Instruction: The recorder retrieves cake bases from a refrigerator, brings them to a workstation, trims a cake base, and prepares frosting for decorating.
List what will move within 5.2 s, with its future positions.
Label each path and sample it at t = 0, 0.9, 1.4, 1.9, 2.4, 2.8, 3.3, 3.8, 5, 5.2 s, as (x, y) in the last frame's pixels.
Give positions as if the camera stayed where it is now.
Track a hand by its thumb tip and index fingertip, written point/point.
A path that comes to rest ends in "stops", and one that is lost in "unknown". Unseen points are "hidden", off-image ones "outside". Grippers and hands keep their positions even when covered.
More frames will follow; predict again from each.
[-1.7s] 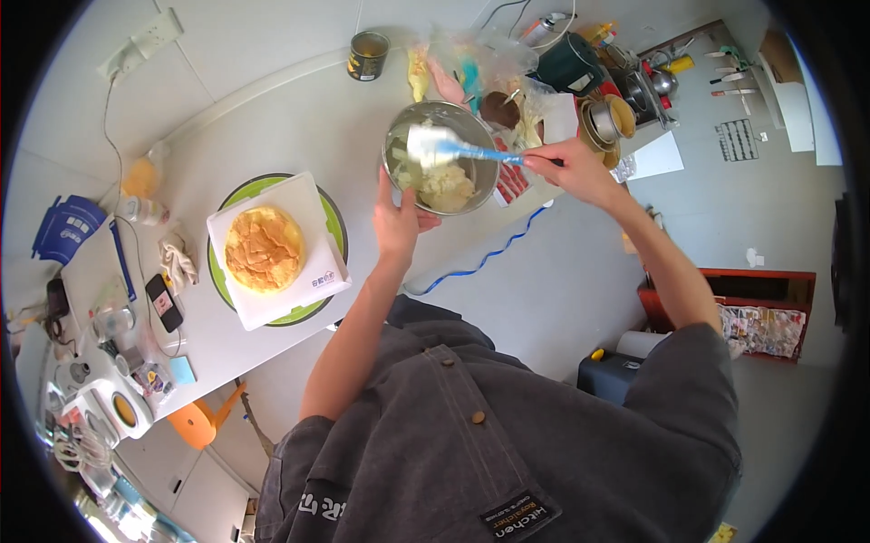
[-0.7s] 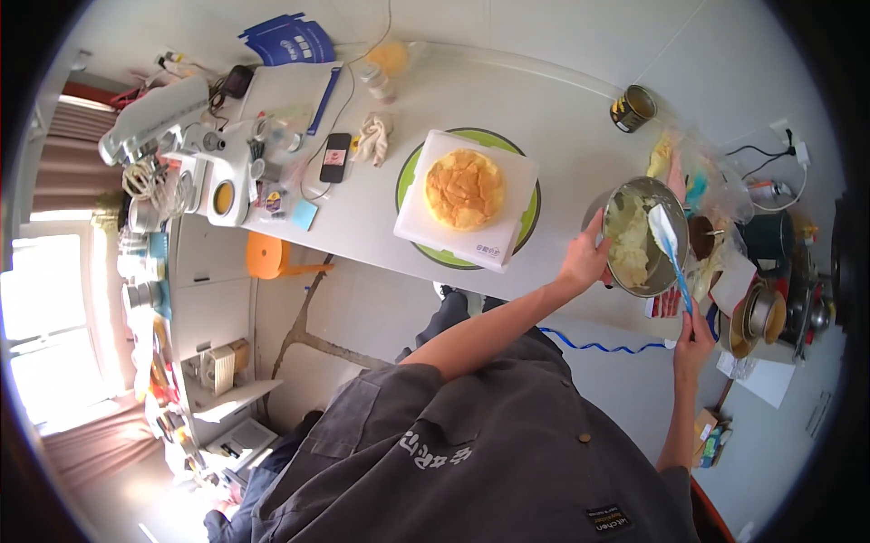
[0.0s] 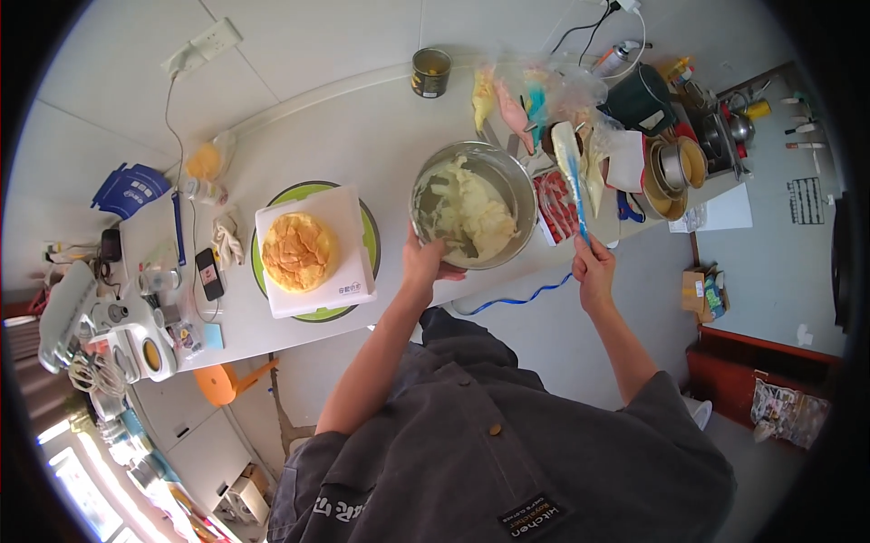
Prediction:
steel mixing bowl with whitish cream: (473, 205) (441, 283) (429, 429) (414, 535) outside outside outside outside (410, 530) (416, 529)
stainless steel refrigerator door: hidden hidden outside outside outside outside outside outside (483, 517) (484, 514)
left hand: (442, 244)/(435, 225) (414, 342)/(389, 306) (433, 461)/(385, 436) outside/(417, 538) outside outside outside outside outside outside
right hand: (576, 238)/(570, 231) (455, 253)/(446, 254) (480, 247)/(471, 247) outside/(346, 533) outside outside outside outside (394, 540)/(394, 536) (400, 539)/(400, 535)

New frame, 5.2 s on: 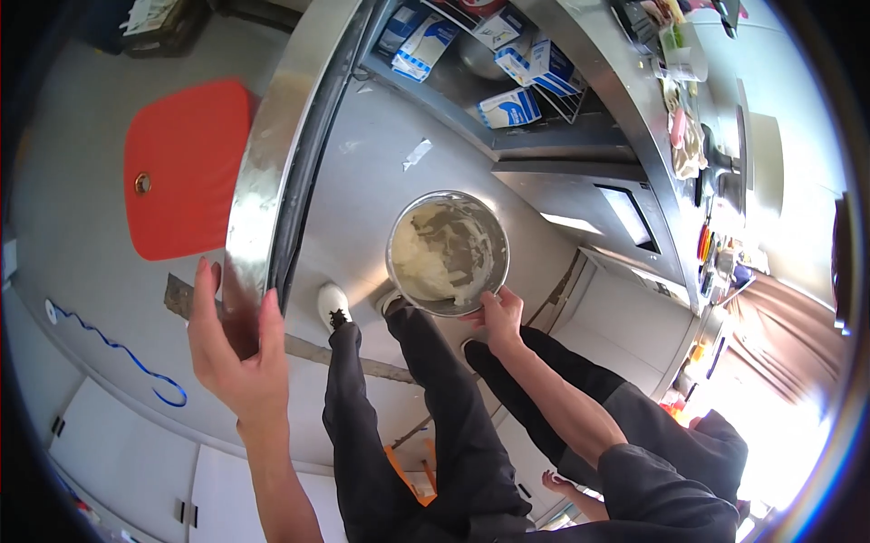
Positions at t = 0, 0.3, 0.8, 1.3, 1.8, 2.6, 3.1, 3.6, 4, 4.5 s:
steel mixing bowl with whitish cream: (449, 254) (450, 273) (499, 289) (474, 267) (431, 258) (448, 259) (450, 258) (447, 261) (464, 262) (530, 230)
steel mixing bowl with pale yellow cream: (476, 57) (476, 57) hidden hidden hidden (459, 57) (459, 64) (439, 82) (385, 165) (383, 336)
stainless steel refrigerator door: (288, 152) (269, 157) (242, 168) stops
left hand: (265, 297)/(209, 267) (200, 283)/(157, 248) (457, 210)/(466, 192) (492, 124)/(508, 115) (515, 108)/(526, 94) (441, 74)/(444, 76) (444, 84)/(445, 85) (420, 112)/(421, 111) (359, 206)/(363, 202) (353, 372)/(351, 357)
right hand: (486, 295)/(478, 289) (493, 311)/(486, 304) (523, 334)/(526, 314) (479, 316)/(483, 302) (441, 301)/(449, 291) (458, 301)/(468, 286) (462, 300)/(468, 286) (460, 301)/(469, 287) (475, 304)/(482, 291) (535, 280)/(527, 272)

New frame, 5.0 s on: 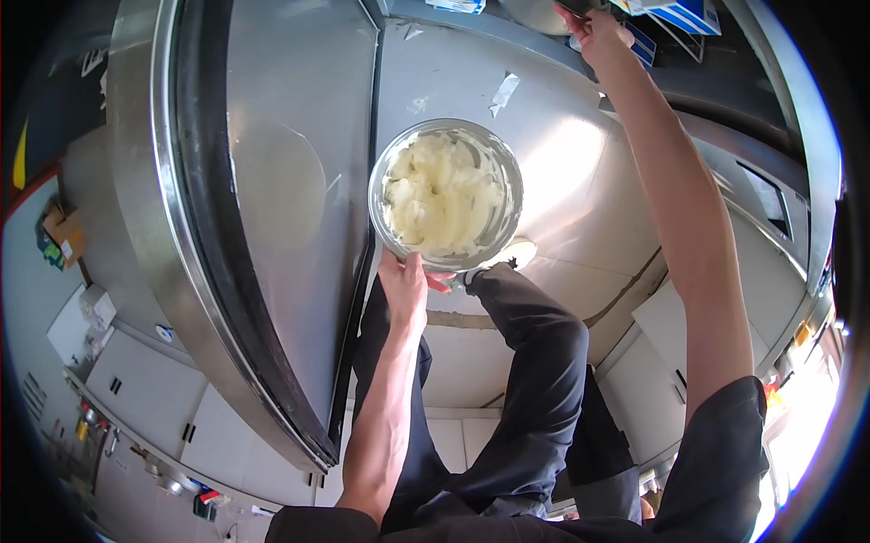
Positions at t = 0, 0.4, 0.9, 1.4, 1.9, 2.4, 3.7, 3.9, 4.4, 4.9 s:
steel mixing bowl with pale yellow cream: (446, 194) (425, 248) (481, 301) (528, 427) (617, 396) (657, 422) (639, 461) (629, 487) (527, 520) (406, 530)
stainless steel refrigerator door: (265, 217) (265, 217) (265, 217) (265, 217) (290, 177) (321, 198) (532, 66) (532, 66) hidden hidden
left hand: (416, 287)/(415, 265) (412, 293)/(411, 276) (424, 328)/(419, 297) (419, 392)/(429, 362) (259, 282)/(231, 235) (270, 373)/(262, 356) (565, 173)/(561, 143) (588, 166)/(579, 153) (662, 250)/(655, 249) (588, 341)/(592, 330)
right hand: (591, 49)/(597, 50) (537, 60)/(531, 51) (557, 314)/(549, 294) (578, 402)/(584, 358) (602, 420)/(611, 393) (620, 450)/(625, 436) (597, 483)/(598, 473) (582, 502)/(583, 492) (483, 503)/(486, 494) (372, 504)/(375, 498)

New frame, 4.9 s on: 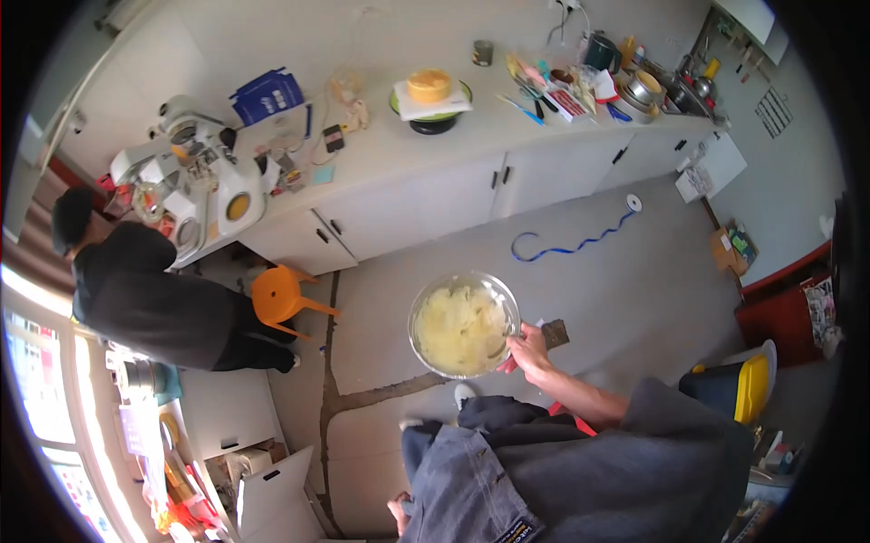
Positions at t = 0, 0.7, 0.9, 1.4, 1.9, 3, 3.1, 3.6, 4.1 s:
steel mixing bowl with pale yellow cream: (464, 324) (565, 130) (553, 104) (511, 51) (475, 46) stops
blue-handled spatula: (522, 109) (522, 109) (522, 109) (522, 109) (522, 109) (535, 57) (515, 34) (469, 46) (481, 45)
left hand: (391, 484)/(393, 488) (401, 281)/(405, 278) (396, 245)/(397, 243) (405, 278)/(404, 285) (435, 252)/(427, 257) (470, 53)/(455, 57) (471, 51)/(452, 57) (462, 58)/(449, 58) (461, 62)/(445, 61)
right hand: (508, 338)/(502, 332) (595, 181)/(591, 176) (584, 148)/(580, 147) (536, 77)/(531, 77) (496, 60)/(493, 64) (547, 79)/(548, 77) (535, 56)/(534, 52) (485, 54)/(481, 55) (500, 53)/(499, 54)

